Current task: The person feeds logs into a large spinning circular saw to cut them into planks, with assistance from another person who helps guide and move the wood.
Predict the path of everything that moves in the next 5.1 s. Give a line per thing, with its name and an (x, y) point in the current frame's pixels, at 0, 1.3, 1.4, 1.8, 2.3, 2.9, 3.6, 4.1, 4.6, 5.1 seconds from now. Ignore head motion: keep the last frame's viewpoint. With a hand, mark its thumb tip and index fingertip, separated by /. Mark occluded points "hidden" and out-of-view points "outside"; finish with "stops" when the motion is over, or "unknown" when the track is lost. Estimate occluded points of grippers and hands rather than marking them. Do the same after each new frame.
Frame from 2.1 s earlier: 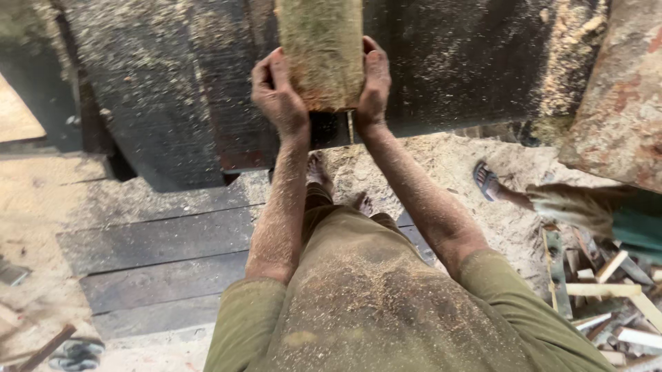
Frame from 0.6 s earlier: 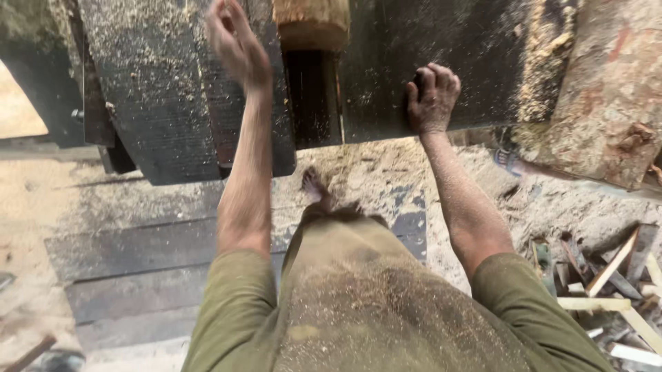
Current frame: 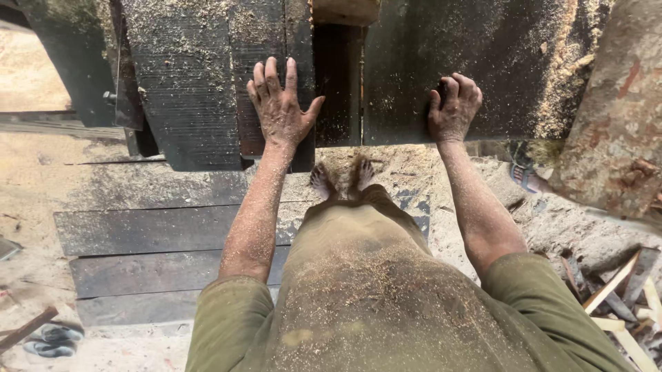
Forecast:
small greenish bark-covered log: (344, 10) hidden hidden hidden hidden (482, 34) (425, 120) (392, 173) (392, 150) (391, 141)
left hand: (322, 95)/(287, 58) (317, 95)/(288, 63) (318, 96)/(289, 63) (317, 96)/(287, 62) (316, 94)/(285, 63) (318, 87)/(291, 53) (384, 168)/(366, 158) (374, 199)/(378, 191) (369, 167)/(366, 169) (384, 179)/(355, 149)

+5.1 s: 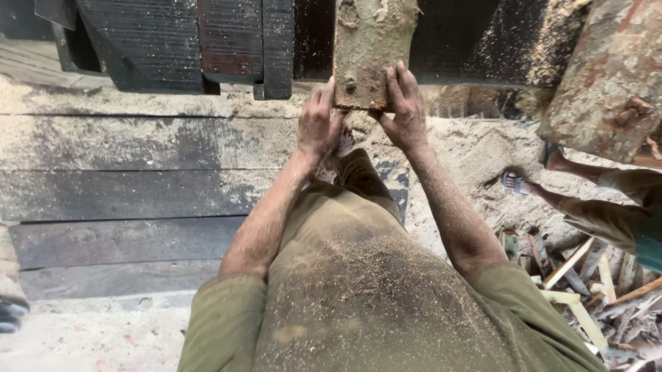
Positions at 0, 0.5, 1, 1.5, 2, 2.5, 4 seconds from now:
small greenish bark-covered log: (373, 52) (374, 23) outside outside outside hidden (439, 13)
long dark wooden guide board: (277, 50) (277, 50) (277, 50) (277, 50) (277, 50) (279, 46) outside
left hand: (358, 112)/(330, 74) (340, 64)/(331, 25) (345, 6)/outside (362, 27)/outside (364, 51)/(339, 10) (271, 109)/(268, 108) (299, 67)/(275, 45)
right hand: (368, 110)/(395, 64) (398, 59)/(401, 12) (390, 4)/outside outside outside outside outside

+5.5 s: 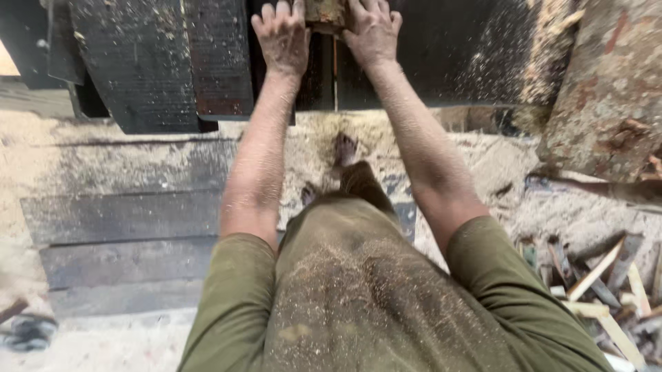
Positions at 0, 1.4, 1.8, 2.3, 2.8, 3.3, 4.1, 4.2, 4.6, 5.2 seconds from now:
long dark wooden guide board: (259, 67) (290, 128) (247, 107) (254, 92) stops
thick log with mottled bark: (612, 93) (612, 93) (612, 93) (612, 93) (565, 144) (468, 98) (423, 80) (425, 81) (411, 125) (413, 131)
left hand: (301, 27)/outside (289, 216)/(275, 206) (248, 164)/(239, 161) (319, 171)/(319, 175) (403, 191)/(391, 166) (443, 161)/(422, 116) (378, 119)/(402, 135) (385, 112)/(407, 119) (371, 177)/(376, 162) (377, 196)/(364, 173)
right hand: (345, 37)/outside (297, 125)/(304, 101) (267, 99)/(281, 55) (571, 159)/(630, 139) (576, 130)/outside (522, 125)/(592, 76) (459, 111)/(500, 45) (466, 98)/(481, 53) (444, 165)/(449, 135) (442, 185)/(466, 145)

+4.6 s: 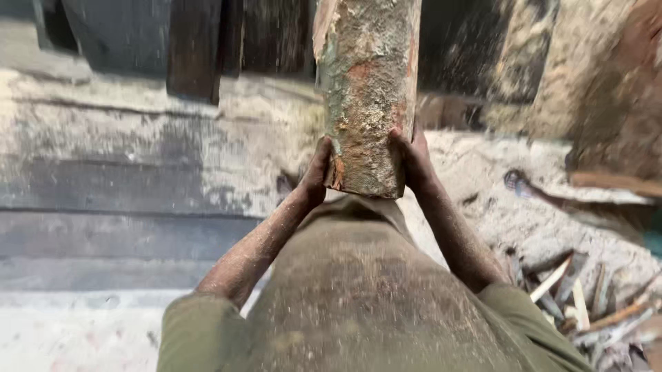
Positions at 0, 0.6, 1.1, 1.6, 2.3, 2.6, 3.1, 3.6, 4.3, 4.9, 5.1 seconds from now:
long dark wooden guide board: (194, 52) (194, 52) (194, 52) (194, 52) (194, 52) (194, 52) (194, 52) (194, 52) (194, 52) (194, 52) (254, 16)
thick log with mottled bark: (368, 98) (368, 104) (374, 66) (377, 15) (375, 2) outside outside outside outside outside outside
left hand: (326, 139)/(334, 134) (329, 155)/(322, 143) (332, 126)/(330, 122) (335, 92)/(335, 91) (324, 74)/(322, 66) (345, 69)/(322, 55) (344, 38)/(322, 29) outside (332, 25)/outside (301, 7)/outside (260, 14)/outside
right hand: (394, 133)/(402, 112) (391, 151)/(417, 122) (395, 124)/(417, 94) (398, 85)/(415, 61) (404, 85)/(425, 46) (398, 72)/(425, 42) (397, 47)/(423, 20) outside outside outside outside

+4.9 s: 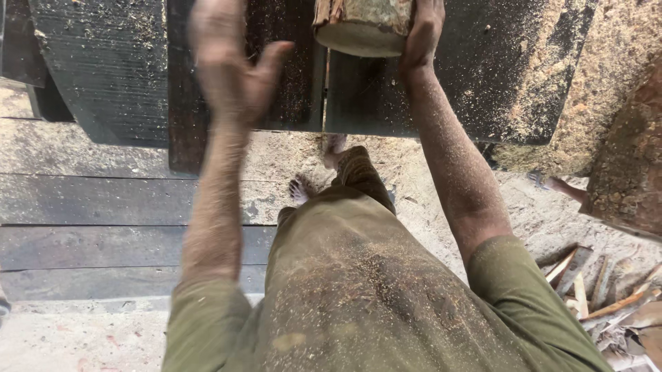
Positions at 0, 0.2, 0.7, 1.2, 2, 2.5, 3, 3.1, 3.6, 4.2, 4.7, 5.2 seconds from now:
long dark wooden guide board: (187, 98) (215, 104) (226, 53) (224, 41) (224, 26) (216, 9) outside outside (207, 119) stops
thick log with mottled bark: (363, 26) (368, 20) outside outside outside outside outside outside (423, 84) (373, 124) (356, 118) (361, 109)
half log with pale sawn face: hidden hidden hidden hidden hidden hidden outside outside (608, 96) stops
left hand: (283, 46)/outside (240, 48)/outside (247, 55)/outside (251, 52)/outside (248, 52)/outside (241, 41)/outside (239, 34)/outside (242, 31)/outside (234, 30)/outside (351, 171)/(352, 159) (332, 153)/(335, 153) (352, 165)/(327, 133)
right hand: outside outside outside outside outside (392, 27)/outside outside outside (394, 150)/(444, 117) (356, 166)/(406, 130) (344, 148)/(391, 109) (363, 126)/(393, 98)

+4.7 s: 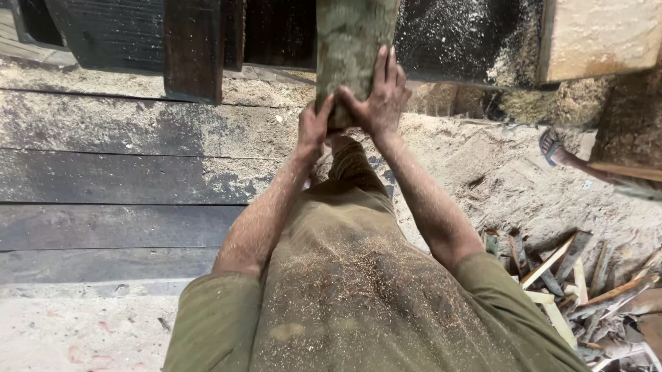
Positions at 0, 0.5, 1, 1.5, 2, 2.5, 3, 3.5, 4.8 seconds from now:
long dark wooden guide board: (192, 50) (192, 50) (192, 50) (192, 50) (192, 50) (192, 50) (192, 50) (216, 55) outside
thick log with mottled bark: (354, 60) (359, 47) (359, 30) (373, 10) (373, 2) outside outside hidden outside
left hand: (328, 95)/(331, 101) (348, 110)/(324, 68) (342, 94)/(329, 47) (354, 70)/(347, 18) (359, 37)/outside (352, 1)/outside (297, 141)/(282, 124) (187, 116)/(188, 102) (294, 60)/(277, 34)
right hand: (340, 91)/(389, 51) (361, 66)/(392, 38) (364, 38)/(398, 10) (380, 8)/outside (393, 5)/outside outside outside outside outside

